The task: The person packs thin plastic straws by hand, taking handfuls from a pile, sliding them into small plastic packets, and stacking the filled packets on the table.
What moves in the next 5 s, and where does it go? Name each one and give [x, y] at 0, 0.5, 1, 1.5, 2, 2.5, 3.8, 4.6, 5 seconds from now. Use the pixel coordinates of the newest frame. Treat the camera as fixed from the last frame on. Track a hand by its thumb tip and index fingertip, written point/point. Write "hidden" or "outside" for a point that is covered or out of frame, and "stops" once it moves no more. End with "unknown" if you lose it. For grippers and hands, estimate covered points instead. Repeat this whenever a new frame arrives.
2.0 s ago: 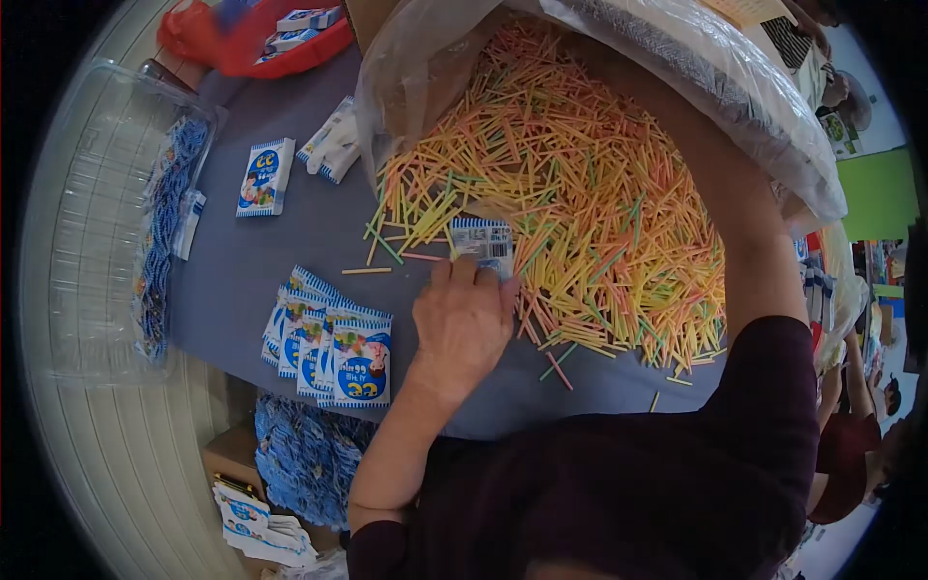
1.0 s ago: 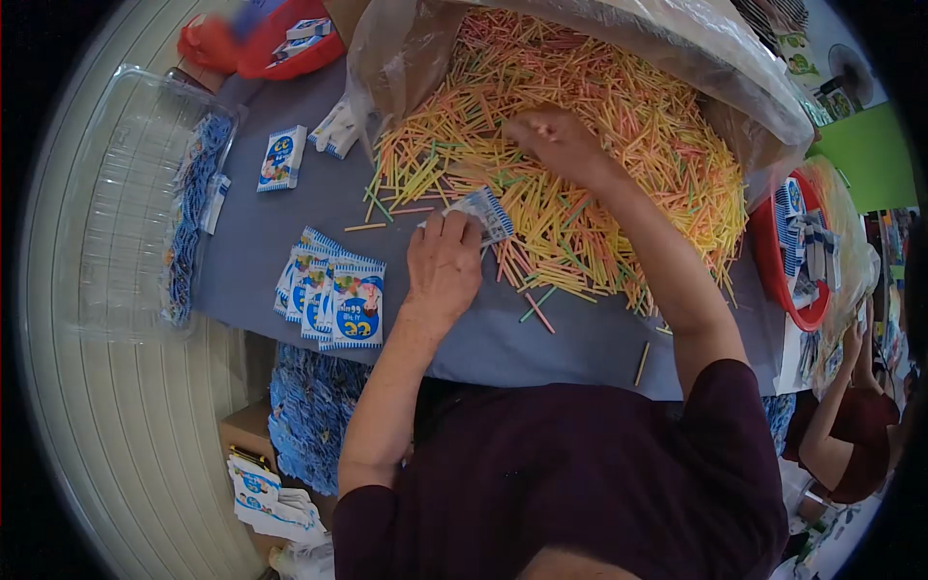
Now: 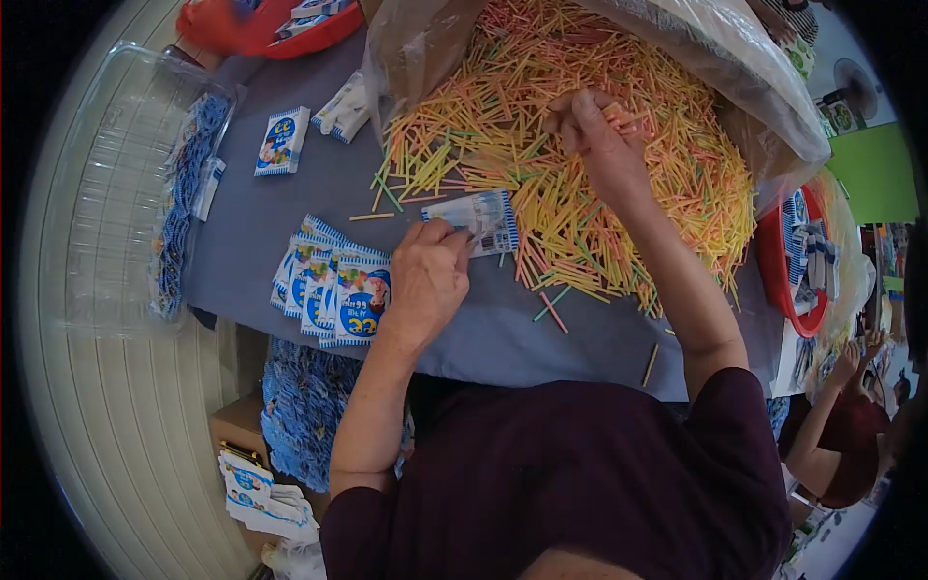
blue and white plastic packet: [473, 223] [467, 219] [487, 213] [536, 165] [551, 138] [541, 111] [398, 289] [363, 304] [363, 304]
blue and white plastic packet: hidden hidden [473, 215] [473, 215] [473, 215] [473, 215] [473, 215] [472, 194] [478, 192]
handful of colored straws: [615, 119] [580, 162] [553, 173] [604, 145] [606, 122] hidden hidden hidden hidden
left hand: [463, 249]/[463, 239] [465, 246]/[471, 241] [489, 222]/[484, 209] [544, 170]/[544, 155] [558, 148]/[559, 132] [540, 107]/[549, 95] [406, 299]/[398, 249] [466, 240]/[468, 226] [466, 222]/[467, 220]
right hand: [576, 94]/[549, 110] [540, 139]/[512, 164] [529, 141]/[484, 158] [608, 111]/[527, 135] [607, 90]/[545, 100] [590, 34]/[560, 27] [542, 159]/[526, 137] [596, 62]/[587, 44] [600, 51]/[598, 35]

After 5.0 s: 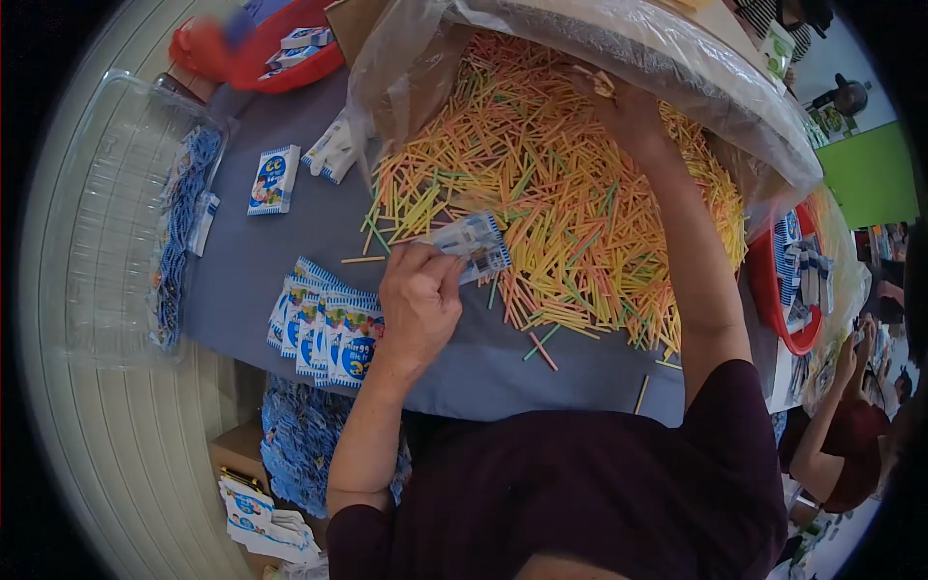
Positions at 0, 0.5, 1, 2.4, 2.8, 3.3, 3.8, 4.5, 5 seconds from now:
blue and white plastic packet: [464, 244] [466, 250] [491, 233] [369, 353] stops
blue and white plastic packet: hidden hidden hidden [462, 246] [469, 237] [480, 242] [477, 251] [524, 190] [552, 157]
handful of colored straws: [600, 83] [649, 100] [595, 163] hidden hidden hidden hidden hidden hidden
handful of colored straws: hidden hidden hidden hidden [526, 121] [609, 103] [575, 110] [585, 135] hidden
left hand: [454, 268]/[455, 266] [447, 273]/[447, 261] [495, 256]/[487, 245] [462, 286]/[461, 263] [469, 270]/[464, 262] [469, 271]/[467, 260] [460, 266]/[461, 259] [526, 207]/[521, 198] [551, 168]/[553, 149]
right hand: [587, 82]/[585, 65] [624, 82]/[614, 80] [590, 132]/[533, 163] [512, 129]/[494, 105] [555, 126]/[533, 108] [580, 90]/[584, 104] [560, 106]/[542, 109] [551, 110]/[498, 149] [548, 104]/[515, 87]

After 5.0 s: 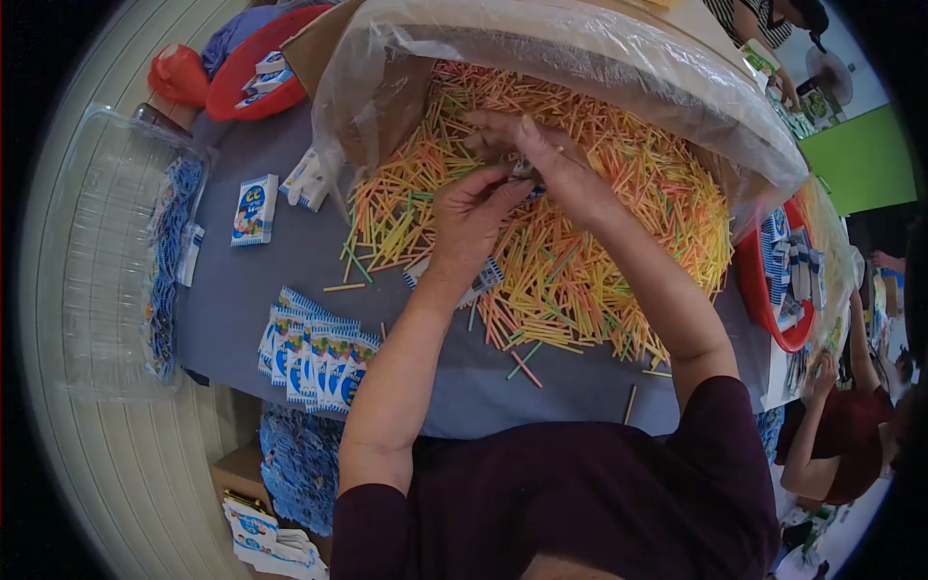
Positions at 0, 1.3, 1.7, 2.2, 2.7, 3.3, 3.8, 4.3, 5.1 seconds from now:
blue and white plastic packet: [522, 177] [370, 366] [370, 366] [370, 366] [370, 366] [370, 366] hidden hidden hidden
blue and white plastic packet: hidden [463, 259] [459, 264] [462, 268] [482, 255] [506, 194] [479, 161] [429, 342] [380, 359]
blue and white plastic packet: hidden hidden hidden hidden hidden hidden [456, 287] [461, 276] [467, 264]
handful of colored straws: hidden [482, 123] [486, 84] [471, 131] [556, 209] [553, 145] hidden hidden hidden
left hand: [522, 189]/[523, 168] [462, 298]/[455, 282] [459, 301]/[456, 289] [456, 305]/[456, 295] [481, 280]/[475, 274] [504, 214]/[499, 204] [457, 166]/[468, 162] [413, 361]/[406, 324] [458, 305]/[455, 293]
right hand: [511, 127]/[480, 107] [492, 129]/[476, 99] [481, 98]/[479, 82] [444, 140]/[460, 106] [547, 175]/[484, 221] [521, 128]/[472, 150] [509, 59]/[506, 58] [445, 309]/[417, 305] [477, 204]/[464, 192]

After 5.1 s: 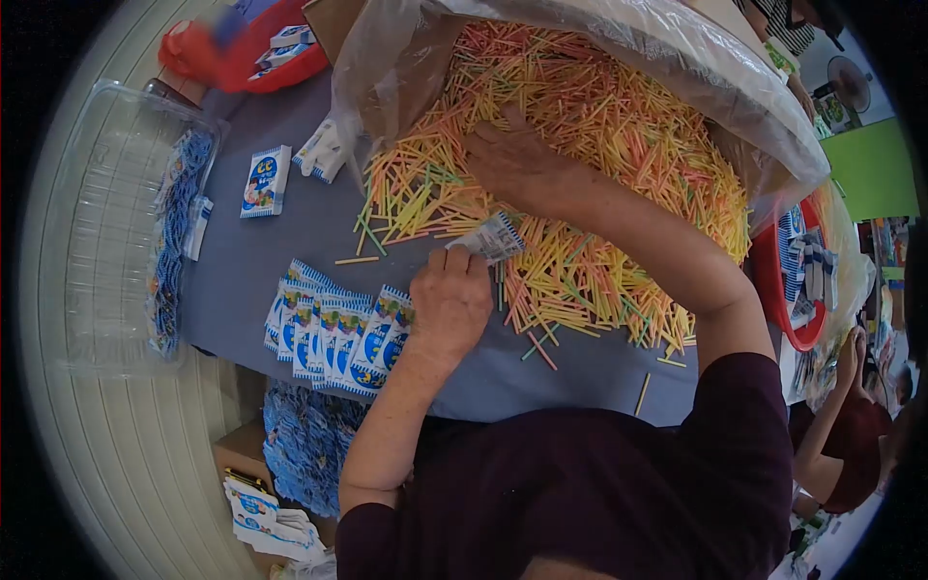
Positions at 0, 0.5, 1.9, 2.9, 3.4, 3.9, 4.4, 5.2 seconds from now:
blue and white plastic packet: [484, 241] [479, 247] [524, 240] [525, 247] [525, 223] [493, 207] [451, 265] [460, 307]
handful of colored straws: hidden [533, 79] [606, 215] [584, 206] [558, 215] [508, 189] hidden hidden
left hand: [475, 281]/[472, 269] [473, 276]/[469, 262] [533, 251]/[522, 246] [513, 269]/[500, 256] [505, 254]/[502, 246] [467, 235]/[470, 228] [417, 273]/[432, 267] [459, 317]/[446, 295]
right hand: [498, 179]/[484, 167] [497, 83]/[489, 87] [580, 202]/[508, 201] [568, 162]/[499, 189] [510, 204]/[470, 213] [496, 134]/[459, 72] [461, 268]/[421, 239] [479, 278]/[477, 270]

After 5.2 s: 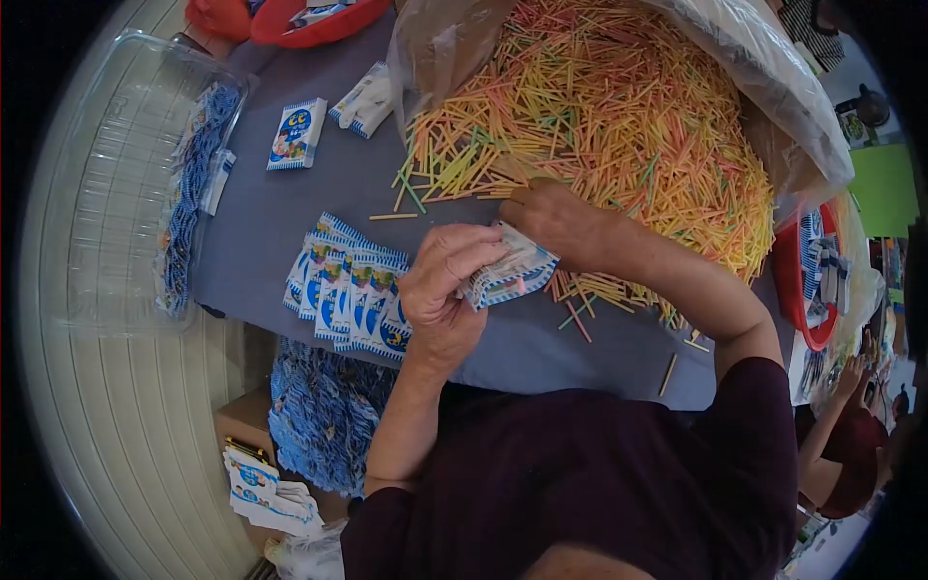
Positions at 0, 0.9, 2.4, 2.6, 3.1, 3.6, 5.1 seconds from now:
blue and white plastic packet: [508, 267] [535, 230] [502, 279] [484, 288] [503, 292] [489, 314] hidden
stack of filled blue and white packets: [352, 289] [352, 289] [352, 289] [352, 289] [352, 289] [352, 289] [361, 336]
left hand: [512, 274]/[504, 249] [528, 242]/[531, 220] [518, 289]/[514, 268] [515, 299]/[516, 279] [520, 299]/[517, 269] [465, 341]/[472, 306] [361, 371]/[255, 318]
right hand: [524, 241]/[522, 234] [631, 196]/[632, 184] [534, 260]/[495, 227] [510, 305]/[467, 260] [537, 305]/[518, 278] [527, 309]/[534, 249] [385, 396]/[313, 297]

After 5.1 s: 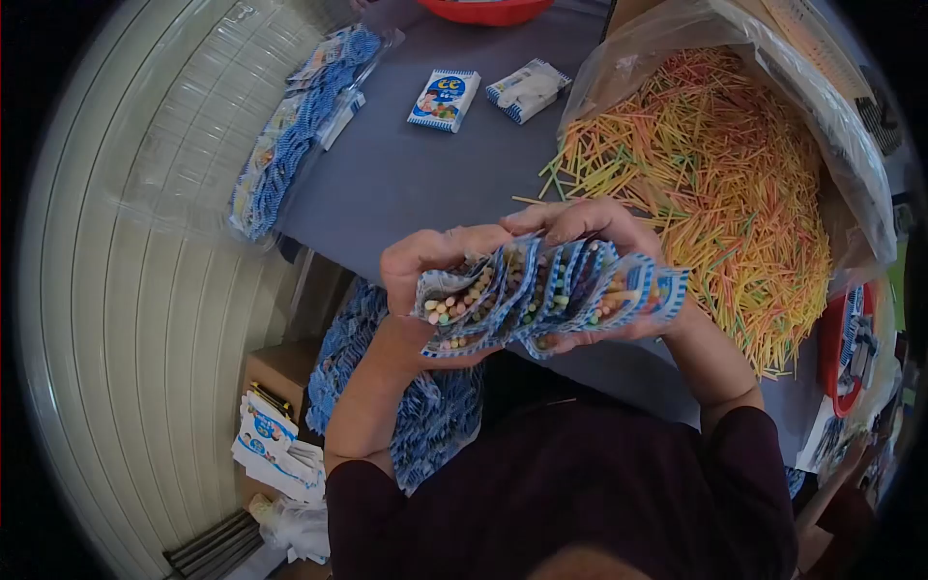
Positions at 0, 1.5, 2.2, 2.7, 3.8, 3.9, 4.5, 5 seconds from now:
stack of filled blue and white packets: [544, 294] [534, 254] [410, 223] [242, 185] [237, 188] [241, 179] [241, 179] [262, 184]
left hand: [527, 329]/[458, 242] [527, 309]/[516, 212] [399, 259]/[385, 205] [239, 202]/[232, 173] [256, 214]/[239, 202] [262, 204]/[245, 192] [265, 205]/[242, 193] [262, 218]/[236, 207]
right hand: [559, 356]/[538, 239] [544, 309]/[536, 194] [462, 225]/[417, 182] [268, 162]/[231, 161] [258, 204]/[238, 191] [264, 194]/[244, 180] [253, 189]/[240, 177] [240, 191]/[237, 191]

